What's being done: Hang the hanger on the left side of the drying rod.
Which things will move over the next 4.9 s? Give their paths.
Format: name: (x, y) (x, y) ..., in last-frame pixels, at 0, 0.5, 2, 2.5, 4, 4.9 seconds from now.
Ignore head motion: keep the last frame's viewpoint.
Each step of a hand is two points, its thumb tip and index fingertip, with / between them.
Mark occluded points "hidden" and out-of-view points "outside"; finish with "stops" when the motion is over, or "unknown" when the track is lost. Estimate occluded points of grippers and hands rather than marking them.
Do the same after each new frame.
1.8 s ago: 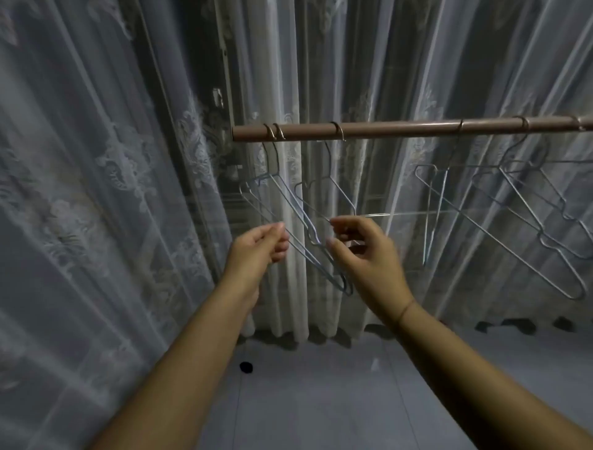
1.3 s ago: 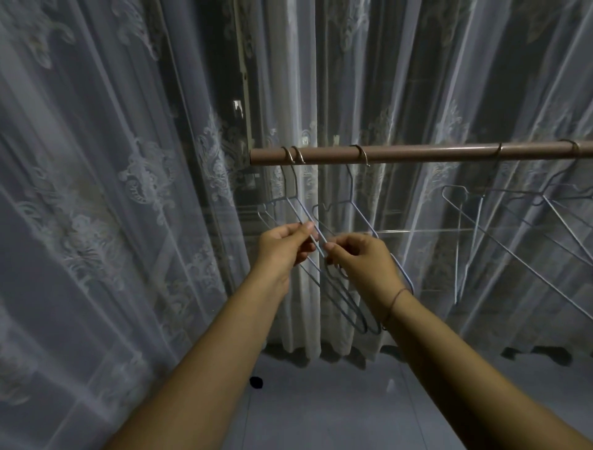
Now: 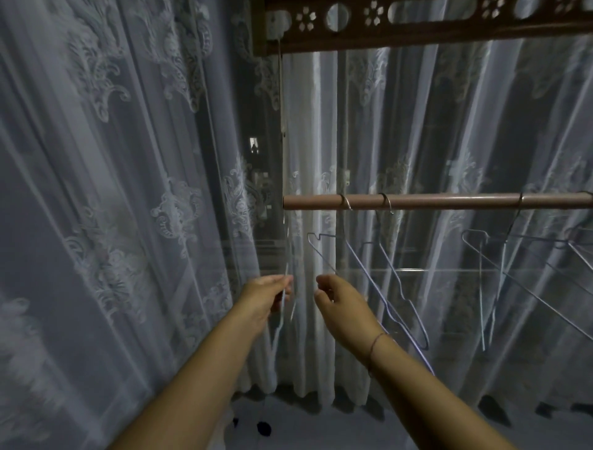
light blue wire hanger: (282, 306) (260, 337) (309, 305) (298, 283) stops
lavender wire hanger: (366, 288) (366, 288) (366, 288) (346, 297) (324, 342) (378, 390)
left hand: (289, 278)/(295, 278) (227, 319)/(239, 322) (308, 240)/(316, 254) (318, 233)/(318, 229) (326, 302)/(335, 296) (357, 339)/(349, 344)
right hand: (315, 285)/(310, 274) (278, 318)/(275, 300) (308, 266)/(294, 258) (337, 288)/(342, 284) (353, 291)/(344, 284) (367, 355)/(370, 368)

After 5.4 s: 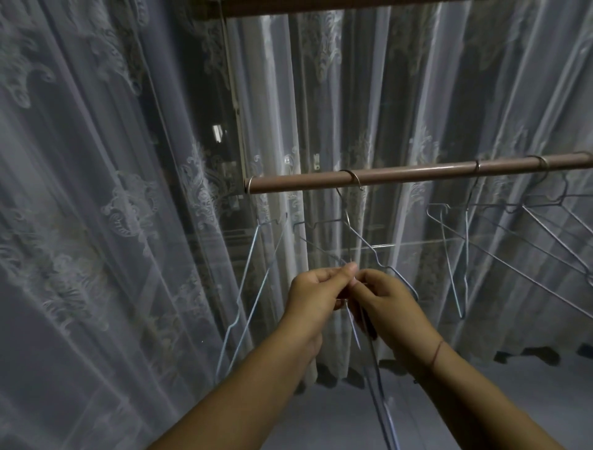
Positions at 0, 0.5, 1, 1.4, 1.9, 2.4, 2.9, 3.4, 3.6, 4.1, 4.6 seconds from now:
lavender wire hanger: (366, 343) (347, 325) (339, 320) (334, 287) (314, 287) (278, 275) stops
pale lavender wire hanger: (361, 255) (361, 255) (361, 255) (361, 255) (347, 259) (340, 253) (369, 253) (369, 263) (360, 283) (366, 292) (388, 296)
left hand: (354, 261)/(361, 273) (333, 259)/(336, 267) (316, 251)/(318, 260) (315, 211)/(316, 211) (308, 230)/(305, 224) (330, 213)/(329, 207) (352, 209)/(356, 209) (366, 225)/(364, 229) (368, 243)/(366, 244) (371, 269)/(374, 266) (390, 253)/(379, 255)
right hand: (346, 272)/(338, 288) (330, 282)/(323, 299) (320, 271)/(312, 290) (320, 229)/(308, 245) (338, 249)/(346, 251) (320, 239)/(318, 245) (364, 218)/(352, 217) (367, 238)/(359, 247) (375, 250)/(370, 256) (400, 269)/(393, 263) (428, 281)/(420, 284)

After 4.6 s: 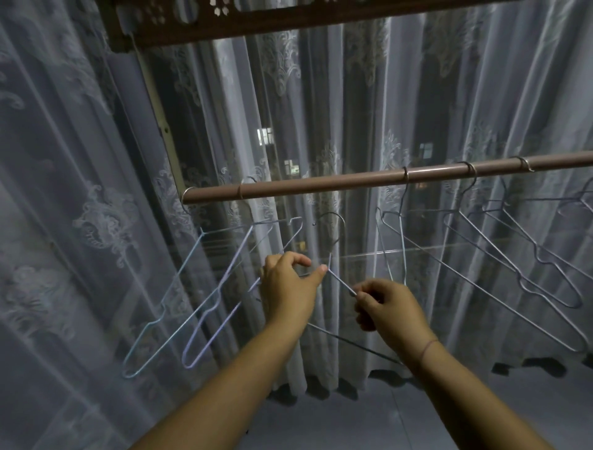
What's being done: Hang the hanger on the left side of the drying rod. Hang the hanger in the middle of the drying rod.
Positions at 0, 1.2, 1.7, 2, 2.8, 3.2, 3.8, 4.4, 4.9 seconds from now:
pale lavender wire hanger: (329, 306) (345, 278) (316, 272) (301, 269) stops
periwinkle wire hanger: (519, 249) (519, 249) (519, 249) (519, 249) (500, 234) (482, 279) (494, 314) outside (531, 254)
left hand: (324, 263)/(313, 265) (329, 222)/(325, 220) (364, 206)/(356, 199) (521, 206)/(525, 200) (493, 206)/(505, 204) (509, 247)/(517, 247) (495, 288)/(500, 285) outside (531, 215)/(540, 215)
right hand: (358, 291)/(347, 294) (337, 266)/(321, 238) (421, 248)/(411, 224) (555, 242)/(551, 224) (522, 230)/(508, 232) (540, 244)/(524, 233) (547, 293)/(540, 298) outside (578, 236)/(554, 228)

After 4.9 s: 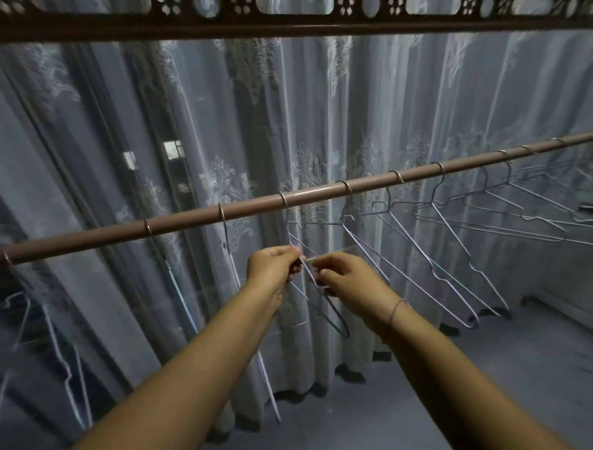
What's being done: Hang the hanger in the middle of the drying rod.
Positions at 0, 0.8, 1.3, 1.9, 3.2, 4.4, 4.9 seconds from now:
pinkish purple wire hanger: (417, 260) (431, 257) (428, 262) (428, 347) (495, 275) (437, 251) (437, 251)
left hand: (299, 247)/(302, 248) (411, 221)/(390, 220) (392, 230)/(405, 231) (421, 314)/(431, 308) (453, 224)/(459, 227) (488, 186)/(480, 183) (509, 197)/(518, 203)
right hand: (321, 270)/(311, 261) (426, 253)/(419, 257) (419, 256)/(425, 264) (441, 287)/(424, 269) (463, 235)/(458, 243) (531, 202)/(520, 196) (531, 215)/(522, 217)

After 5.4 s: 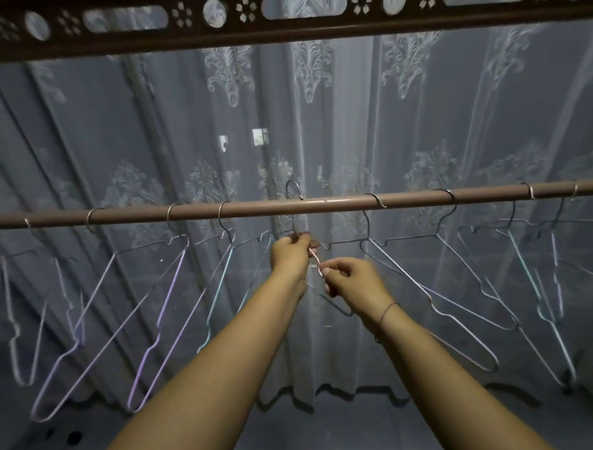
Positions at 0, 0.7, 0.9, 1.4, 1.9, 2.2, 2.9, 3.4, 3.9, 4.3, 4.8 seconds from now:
pale pink wire hanger: (313, 269) (304, 290) (303, 319) (290, 350) (330, 340) (349, 307) (305, 297) (291, 284) stops
pale lilac wire hanger: (403, 288) (403, 288) (403, 288) (403, 288) (403, 288) (403, 288) (403, 288) (403, 288) (403, 305) (397, 300) (363, 365)
left hand: (307, 233)/(314, 236) (295, 261)/(302, 266) (293, 285)/(302, 283) (303, 326)/(312, 328) (309, 302)/(300, 296) (328, 259)/(338, 275) (295, 259)/(303, 261) (287, 240)/(268, 224) (387, 258)/(390, 258) (373, 244)/(380, 247) (379, 321)/(386, 320)
right hand: (324, 269)/(316, 268) (320, 286)/(316, 293) (325, 297)/(322, 303) (316, 317)/(306, 303) (335, 320)/(328, 327) (335, 276)/(327, 277) (301, 268)/(289, 272) (409, 262)/(410, 256) (401, 281)/(390, 288) (379, 266)/(380, 276) (401, 302)/(393, 283)

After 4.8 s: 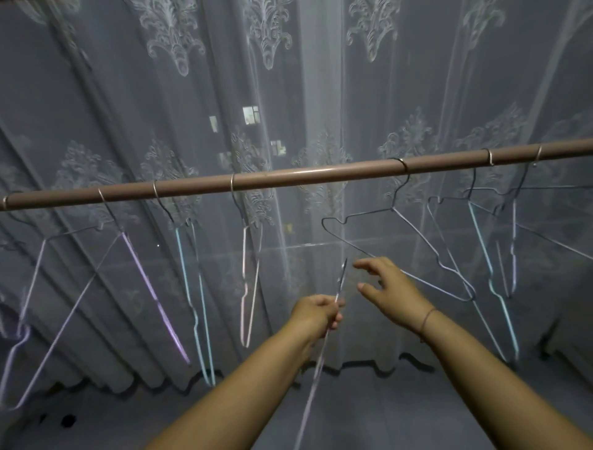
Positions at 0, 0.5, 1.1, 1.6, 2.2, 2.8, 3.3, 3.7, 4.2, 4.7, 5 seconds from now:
pale lilac wire hanger: (322, 348) (368, 360) (409, 282) (400, 276) (400, 264) stops
turquoise wire hanger: (482, 269) (482, 269) (482, 269) (482, 269) (480, 271) (511, 246) (485, 317) (477, 338) (537, 364) (511, 308) (486, 277)
left hand: (336, 304)/(345, 302) (340, 317)/(336, 309) (401, 238)/(420, 236) (394, 238)/(403, 239) (485, 205)/(470, 194) (484, 191)/(498, 191) (472, 264)/(488, 268) (462, 317)/(467, 318) (480, 318)/(486, 330) (488, 230)/(499, 234) (450, 190)/(460, 197)
right hand: (358, 283)/(352, 263) (377, 334)/(379, 346) (417, 239)/(402, 245) (399, 242)/(389, 249) (470, 235)/(481, 210) (493, 209)/(496, 224) (489, 264)/(479, 254) (492, 306)/(491, 313) (515, 329)/(510, 333) (492, 250)/(477, 244) (459, 212)/(448, 203)

